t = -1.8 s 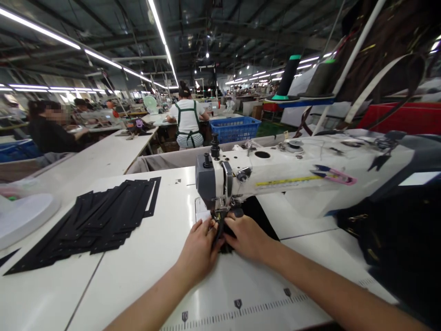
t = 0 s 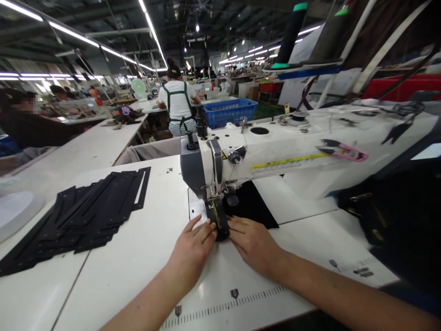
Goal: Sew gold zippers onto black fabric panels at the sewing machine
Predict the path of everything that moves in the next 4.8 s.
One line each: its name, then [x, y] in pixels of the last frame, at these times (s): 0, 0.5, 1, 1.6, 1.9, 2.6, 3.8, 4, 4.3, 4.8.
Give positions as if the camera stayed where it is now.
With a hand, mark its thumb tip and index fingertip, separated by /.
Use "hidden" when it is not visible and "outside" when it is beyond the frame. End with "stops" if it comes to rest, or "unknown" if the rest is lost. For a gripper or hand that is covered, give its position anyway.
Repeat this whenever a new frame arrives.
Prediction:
black fabric panel with gold zipper and trim: [243, 208] [238, 201] [239, 199] [239, 197] [239, 197] [237, 195] [246, 215] [246, 227] [246, 225] [252, 227]
left hand: [212, 238]/[220, 235] [212, 223]/[220, 222] [209, 223]/[215, 221] [210, 216]/[216, 215] [210, 216]/[215, 216] [211, 213]/[213, 214] [202, 217]/[213, 232] [221, 256]/[229, 261] [264, 279]/[277, 253] [218, 227]/[222, 223]
right hand: [229, 234]/[217, 233] [225, 221]/[219, 225] [227, 219]/[218, 219] [225, 212]/[218, 212] stops

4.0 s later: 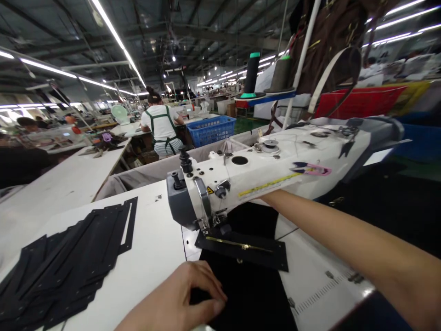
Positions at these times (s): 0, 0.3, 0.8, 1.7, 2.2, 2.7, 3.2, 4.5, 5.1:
black fabric panel with gold zipper and trim: [245, 257] [245, 251] [251, 253] [249, 258] [252, 248] [247, 243] [246, 246] [243, 300] [231, 287]
left hand: [224, 298]/[234, 302] [272, 313]/[279, 278] [217, 260]/[221, 254] [204, 251]/[209, 248] [209, 249]/[211, 244] [209, 245]/[211, 242] [208, 242]/[209, 241] [208, 282]/[220, 274] [213, 253]/[219, 260]

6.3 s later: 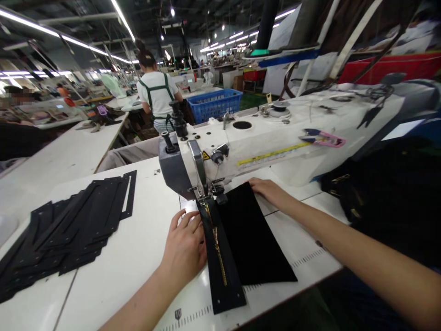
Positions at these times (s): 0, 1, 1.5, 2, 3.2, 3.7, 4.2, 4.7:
black fabric panel with gold zipper and trim: [243, 239] [238, 246] [238, 244] [237, 234] [236, 223] [236, 218] [236, 217] [230, 208]
left hand: [203, 239]/[211, 229] [205, 234]/[212, 223] [204, 232]/[213, 222] [199, 229]/[210, 215] [208, 263]/[218, 249] [211, 256]/[219, 247] [209, 253]/[217, 243] [207, 232]/[213, 230]
right hand: [248, 186]/[239, 190] [219, 223]/[209, 212] [219, 222]/[209, 210] [213, 228]/[209, 223] [226, 277]/[218, 256] [224, 267]/[217, 262] [218, 232]/[210, 215] [212, 217]/[207, 208]

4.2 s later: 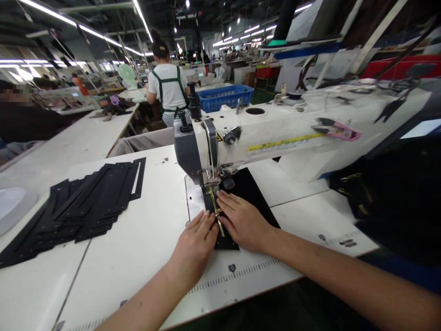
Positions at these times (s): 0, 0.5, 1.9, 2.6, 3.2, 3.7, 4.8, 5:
black fabric panel with gold zipper and trim: [240, 204] [234, 196] [226, 187] [236, 189] [233, 186] [233, 184] [233, 180] [235, 180]
left hand: [212, 234]/[220, 226] [211, 215]/[216, 215] [204, 210]/[205, 206] [204, 212]/[214, 208] [205, 210]/[210, 203] [206, 207]/[210, 203] [206, 196]/[207, 198] [206, 197]/[207, 199]
right hand: [221, 217]/[214, 201] [216, 202]/[211, 194] [221, 203]/[222, 208] [223, 213]/[213, 206] [216, 210]/[210, 199] [217, 203]/[211, 196] [215, 194]/[211, 195] [216, 195]/[212, 195]

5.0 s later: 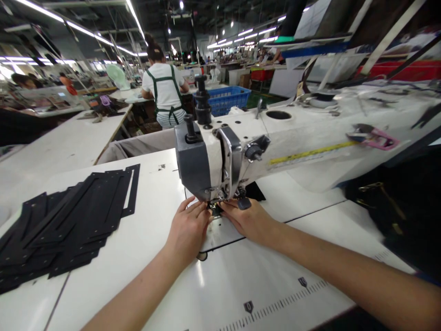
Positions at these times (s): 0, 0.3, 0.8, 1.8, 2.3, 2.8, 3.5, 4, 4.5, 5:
black fabric panel with gold zipper and trim: [245, 193] [244, 193] [245, 195] [257, 237] [263, 236] [265, 229] [258, 225] [257, 224] [256, 225] [254, 221]
left hand: [212, 215]/[214, 216] [211, 214]/[213, 215] [221, 229]/[222, 225] [195, 227]/[207, 245] [269, 277]/[288, 254] [232, 248]/[235, 239] [215, 224]/[219, 221] [216, 224]/[219, 221] [217, 222]/[219, 219] [211, 217]/[215, 216]
right hand: [224, 211]/[218, 210] [223, 211]/[219, 212] [261, 209]/[257, 212] [255, 175]/[250, 179] unknown

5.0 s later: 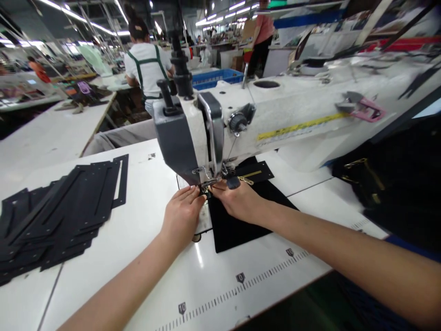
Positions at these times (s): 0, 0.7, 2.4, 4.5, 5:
left hand: [202, 202]/[207, 200] [201, 200]/[206, 200] [41, 267]/[31, 239] [234, 321]/[259, 288] unknown

